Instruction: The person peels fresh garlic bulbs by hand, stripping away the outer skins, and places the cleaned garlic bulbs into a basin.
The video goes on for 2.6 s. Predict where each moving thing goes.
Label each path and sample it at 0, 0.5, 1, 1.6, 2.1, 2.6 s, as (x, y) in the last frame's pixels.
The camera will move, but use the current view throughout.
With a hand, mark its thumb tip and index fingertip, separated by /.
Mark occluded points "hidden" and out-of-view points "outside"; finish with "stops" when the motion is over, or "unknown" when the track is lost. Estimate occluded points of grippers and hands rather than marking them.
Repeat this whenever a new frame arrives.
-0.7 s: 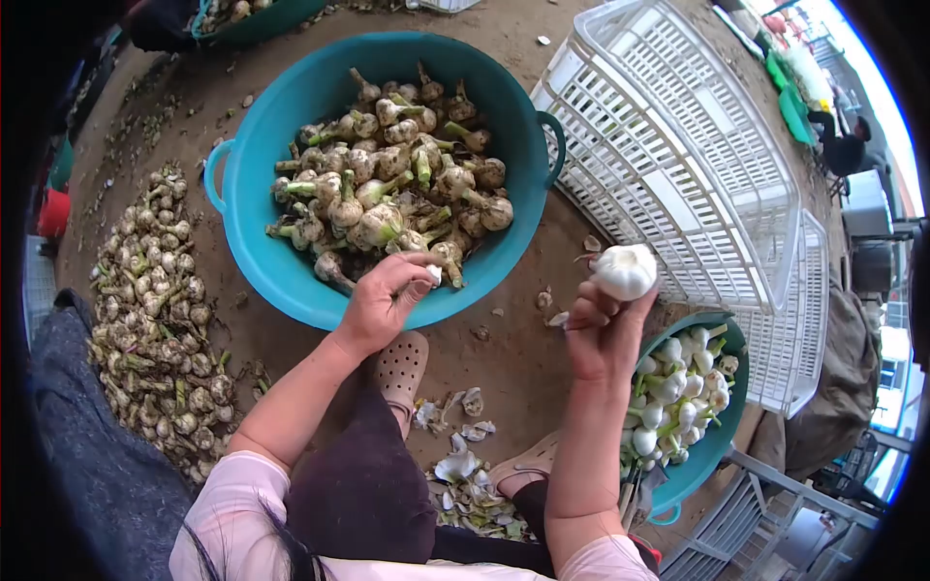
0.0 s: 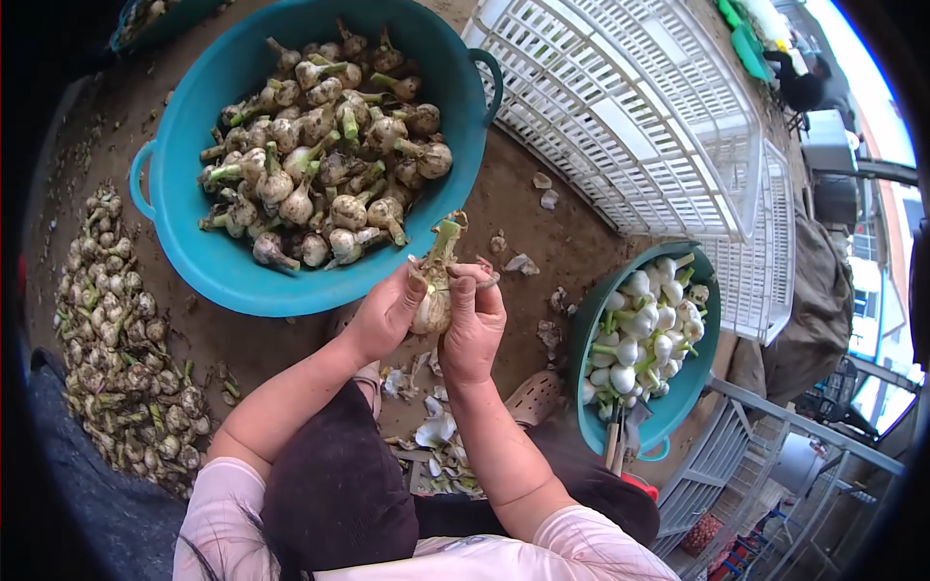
garlic bulb with green stem: (433, 298) (447, 296) (451, 287) (438, 301) (442, 318) (449, 317)
left hand: (420, 278)/(441, 262) (425, 297)/(436, 258) (426, 283)/(430, 267) (436, 285)/(446, 267) (419, 298)/(423, 304) (400, 322)/(405, 311)
right hand: (463, 281)/(455, 273) (496, 273)/(469, 257) (458, 309)/(463, 270) (488, 287)/(443, 288) (464, 290)/(421, 309) (471, 303)/(479, 298)

